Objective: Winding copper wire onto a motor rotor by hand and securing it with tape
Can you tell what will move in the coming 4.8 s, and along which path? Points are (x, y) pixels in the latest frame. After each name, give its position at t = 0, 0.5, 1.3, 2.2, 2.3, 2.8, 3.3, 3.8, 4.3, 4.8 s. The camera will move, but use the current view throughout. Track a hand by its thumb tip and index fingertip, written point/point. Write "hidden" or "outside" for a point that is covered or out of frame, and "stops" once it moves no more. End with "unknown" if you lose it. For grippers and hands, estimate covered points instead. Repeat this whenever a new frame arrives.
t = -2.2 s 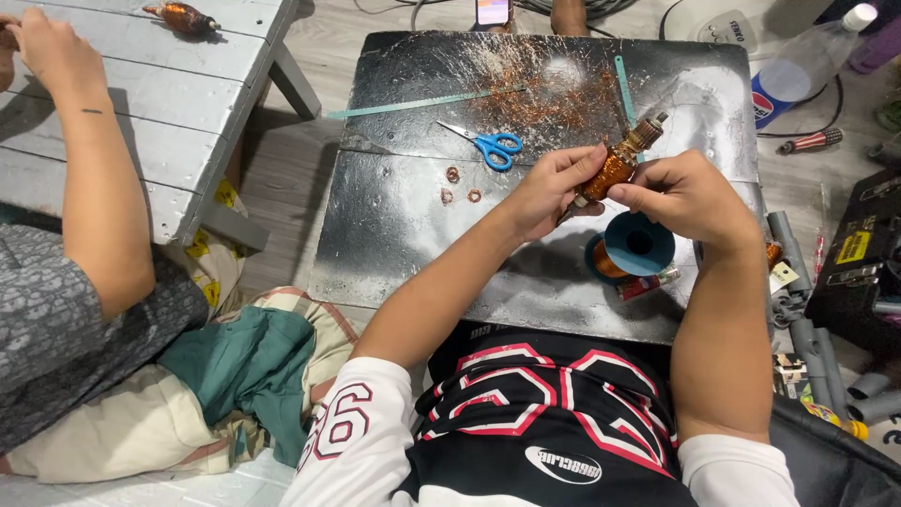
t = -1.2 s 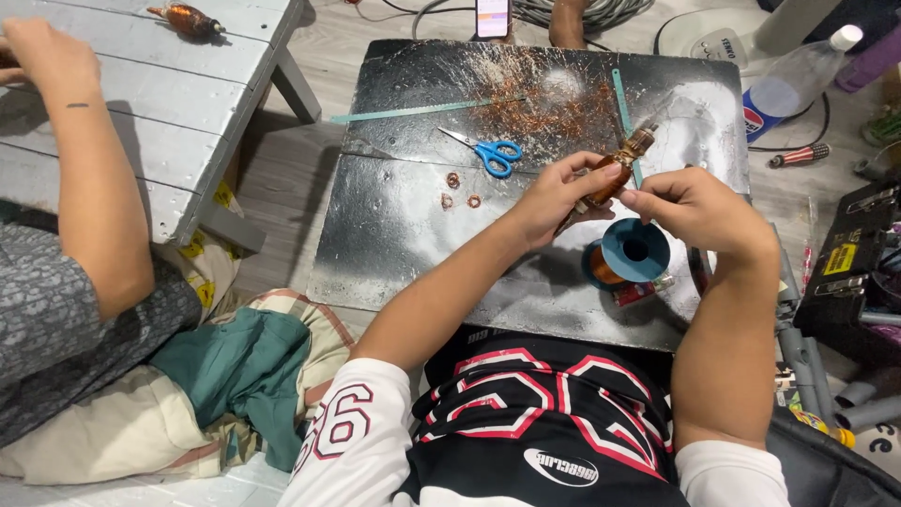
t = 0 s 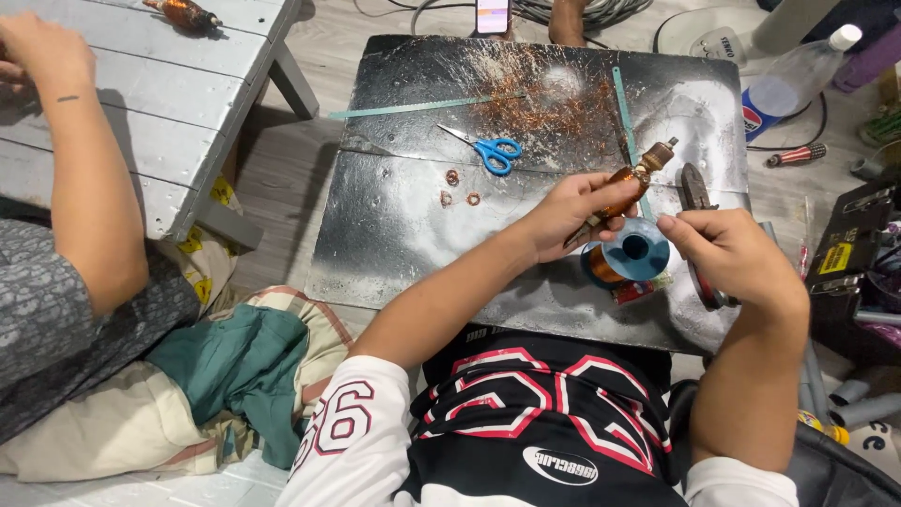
copper-wound motor rotor: (625, 190) (628, 186) (630, 180) (632, 183) (632, 183) (630, 184) (629, 186) (626, 190) (629, 195) (646, 211)
left hand: (630, 187)/(636, 196) (621, 171)/(630, 177) (635, 184)/(637, 179) (633, 181)/(631, 178) (632, 181)/(631, 180) (630, 181)/(630, 181) (626, 174)/(630, 180) (629, 185)/(625, 192) (627, 180)/(636, 188) (650, 203)/(648, 205)
right hand: (668, 224)/(696, 265) (651, 209)/(663, 235) (647, 203)/(665, 225) (648, 205)/(670, 232) (647, 206)/(669, 234) (646, 208)/(668, 233) (644, 209)/(664, 234) (639, 208)/(658, 234) (682, 251)/(700, 280) (757, 336)/(758, 348)

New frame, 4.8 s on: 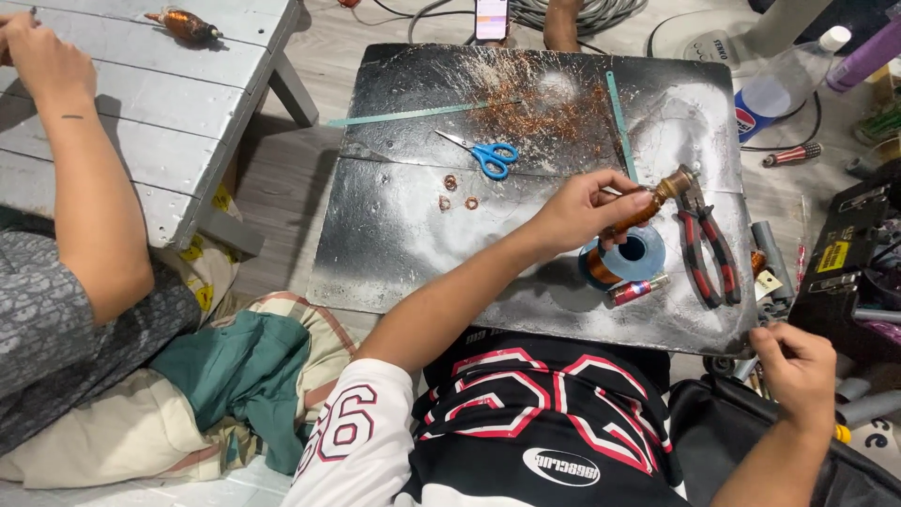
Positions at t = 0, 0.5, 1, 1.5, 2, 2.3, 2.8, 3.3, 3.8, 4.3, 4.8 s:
copper-wound motor rotor: (641, 210) (628, 194) (609, 172) (586, 154) (588, 154) (583, 156) (593, 164) (599, 162) (602, 162) (603, 167) (606, 169)
left hand: (644, 202)/(643, 204) (628, 183)/(634, 187) (603, 159)/(615, 163) (577, 134)/(591, 142) (584, 142)/(589, 143) (594, 149)/(587, 149) (587, 148)/(598, 148) (593, 146)/(592, 160) (600, 157)/(608, 153) stops
right hand: (754, 333)/(756, 345) (805, 354)/(796, 352) (736, 254)/(735, 237) (744, 172)/(741, 168) (627, 181)/(630, 159) (617, 164)/(610, 174) (615, 168)/(610, 171) (614, 172)/(616, 171) (612, 174)/(620, 175) (613, 178)/(622, 182) (614, 179)/(623, 187)

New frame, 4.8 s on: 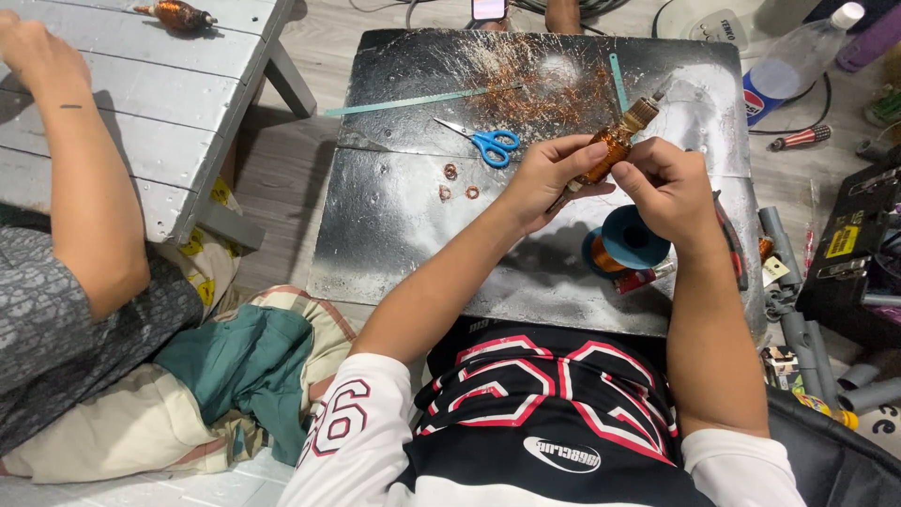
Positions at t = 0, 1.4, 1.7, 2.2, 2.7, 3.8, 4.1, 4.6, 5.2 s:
copper-wound motor rotor: (605, 155) (612, 152) (610, 153) (609, 153) (601, 143) (581, 144) stops
left hand: (600, 147)/(608, 143) (603, 146)/(612, 143) (603, 145)/(612, 142) (603, 146)/(612, 142) (585, 126)/(597, 136) (565, 123)/(586, 127) (586, 137)/(587, 136) stops
right hand: (613, 165)/(623, 173) (621, 164)/(628, 174) (618, 164)/(626, 172) (619, 165)/(627, 170) (623, 153)/(616, 159) (612, 157)/(608, 162) stops

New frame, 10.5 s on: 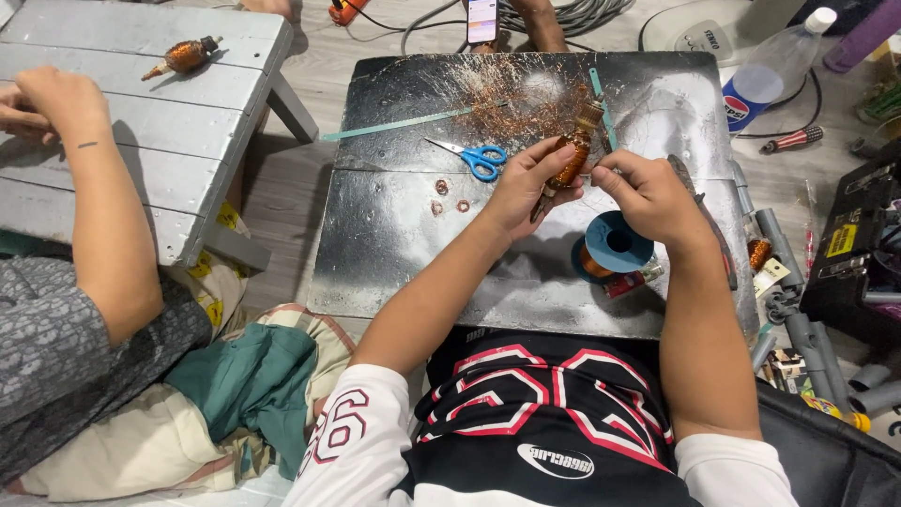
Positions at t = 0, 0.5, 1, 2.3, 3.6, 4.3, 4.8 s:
left hand: (569, 147)/(576, 139) (571, 149)/(579, 139) (560, 145)/(571, 147) (553, 138)/(577, 148) (572, 153)/(583, 148) (566, 144)/(579, 149) (549, 134)/(572, 146)

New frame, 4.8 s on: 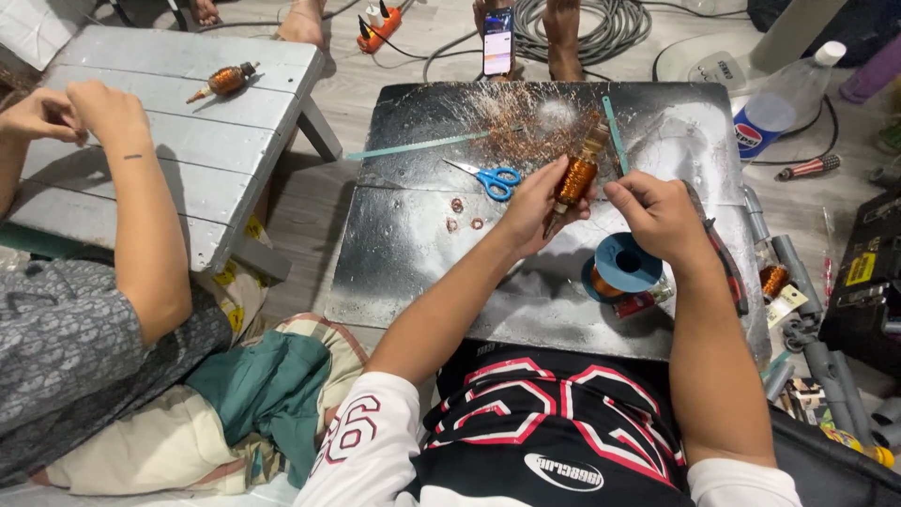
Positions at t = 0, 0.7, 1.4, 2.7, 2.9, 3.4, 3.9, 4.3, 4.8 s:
left hand: (562, 155)/(585, 167) (569, 165)/(578, 165) (578, 167)/(589, 168) (573, 164)/(576, 171) (572, 160)/(576, 173) (577, 170)/(585, 175) (568, 163)/(579, 171) (582, 171)/(583, 173) (578, 168)/(586, 165)

